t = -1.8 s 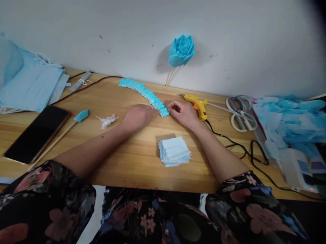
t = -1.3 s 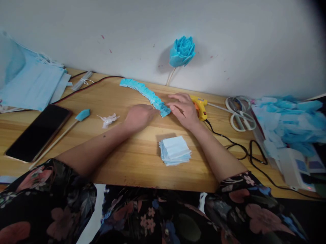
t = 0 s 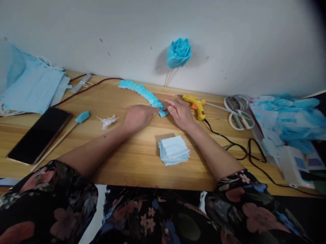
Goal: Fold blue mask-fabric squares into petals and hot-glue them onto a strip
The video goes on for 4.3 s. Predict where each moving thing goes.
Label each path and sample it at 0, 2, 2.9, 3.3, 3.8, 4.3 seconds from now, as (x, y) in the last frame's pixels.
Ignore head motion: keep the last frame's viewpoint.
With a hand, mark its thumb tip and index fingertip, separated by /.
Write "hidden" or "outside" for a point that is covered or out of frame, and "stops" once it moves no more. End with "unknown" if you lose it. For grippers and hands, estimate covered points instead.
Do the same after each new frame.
right hand: (167, 107)/(160, 101) (173, 102)/(165, 97) (166, 108)/(159, 108) (169, 106)/(159, 108) (169, 104)/(160, 102) (169, 103)/(161, 109)

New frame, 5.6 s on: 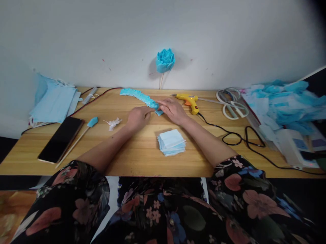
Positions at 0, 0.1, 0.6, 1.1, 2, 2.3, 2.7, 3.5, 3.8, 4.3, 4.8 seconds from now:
left hand: (148, 112)/(156, 111) (148, 113)/(157, 111) (149, 114)/(156, 112) (149, 114)/(155, 112) (149, 113)/(155, 112) (148, 114)/(156, 113) (148, 114)/(155, 113) (147, 114)/(154, 111) (147, 114)/(154, 111) (132, 97)/(136, 98) (133, 98)/(137, 100)
right hand: (160, 107)/(154, 102) (161, 107)/(154, 102) (166, 103)/(159, 98) (166, 102)/(159, 100) (169, 100)/(162, 103) (162, 106)/(155, 106) (159, 107)/(154, 107) (181, 117)/(170, 113) (182, 125)/(171, 122) (174, 106)/(176, 113) (161, 103)/(159, 106)

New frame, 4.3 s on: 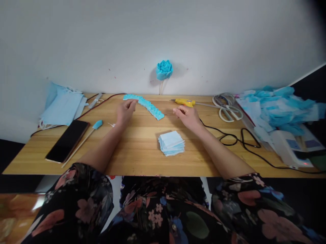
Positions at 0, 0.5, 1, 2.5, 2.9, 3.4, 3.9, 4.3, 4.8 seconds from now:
blue fabric petal strip: (145, 103) (145, 103) (145, 103) (144, 105) (149, 104) (147, 110) (149, 113) stops
left hand: (135, 101)/(138, 102) (136, 103)/(139, 104) (136, 103)/(140, 105) (136, 97)/(137, 98) (147, 105)/(148, 105) (139, 99)/(140, 100) (142, 101)/(141, 106) (142, 101)/(139, 108) (145, 102)/(142, 108)
right hand: (173, 109)/(175, 116) (161, 108)/(159, 110) (159, 110)/(158, 112) (159, 101)/(156, 103) (152, 85)/(146, 85) (144, 99)/(141, 91) (144, 101)/(141, 94) (145, 93)/(142, 94) (143, 94)/(146, 101)

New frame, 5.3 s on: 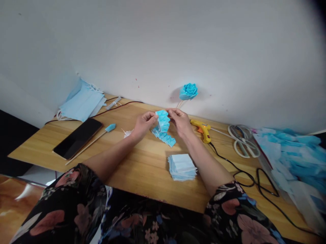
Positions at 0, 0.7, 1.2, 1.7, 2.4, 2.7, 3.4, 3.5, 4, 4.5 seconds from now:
right hand: (169, 109)/(166, 111) (162, 115)/(166, 118) (163, 112)/(160, 108) (167, 108)/(163, 103) (167, 115)/(166, 115) (166, 116)/(165, 115) (161, 117)/(159, 107) (161, 117)/(159, 107) (163, 113)/(163, 106) (165, 110)/(162, 109)

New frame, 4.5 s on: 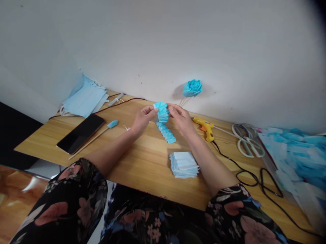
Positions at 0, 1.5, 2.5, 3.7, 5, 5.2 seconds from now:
right hand: (168, 107)/(165, 106) (167, 109)/(167, 115) (166, 111)/(167, 115) (165, 111)/(162, 113) stops

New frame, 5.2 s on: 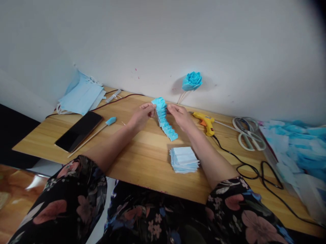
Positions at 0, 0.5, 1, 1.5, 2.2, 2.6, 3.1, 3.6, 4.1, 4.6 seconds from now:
left hand: (158, 103)/(152, 113) (163, 110)/(158, 114) (162, 105)/(157, 117) (161, 109)/(156, 114) (160, 108)/(153, 114) (157, 102)/(154, 112) (161, 110)/(155, 115) (160, 110)/(154, 116) (161, 108)/(156, 116) (160, 113)/(156, 117)
right hand: (166, 105)/(163, 111) (166, 106)/(166, 112) (168, 103)/(169, 113) (170, 101)/(171, 113) (165, 109)/(164, 112) (164, 111)/(165, 113) (166, 108)/(166, 112) (165, 110)/(166, 114) (164, 111)/(165, 114) (165, 112)/(168, 116)

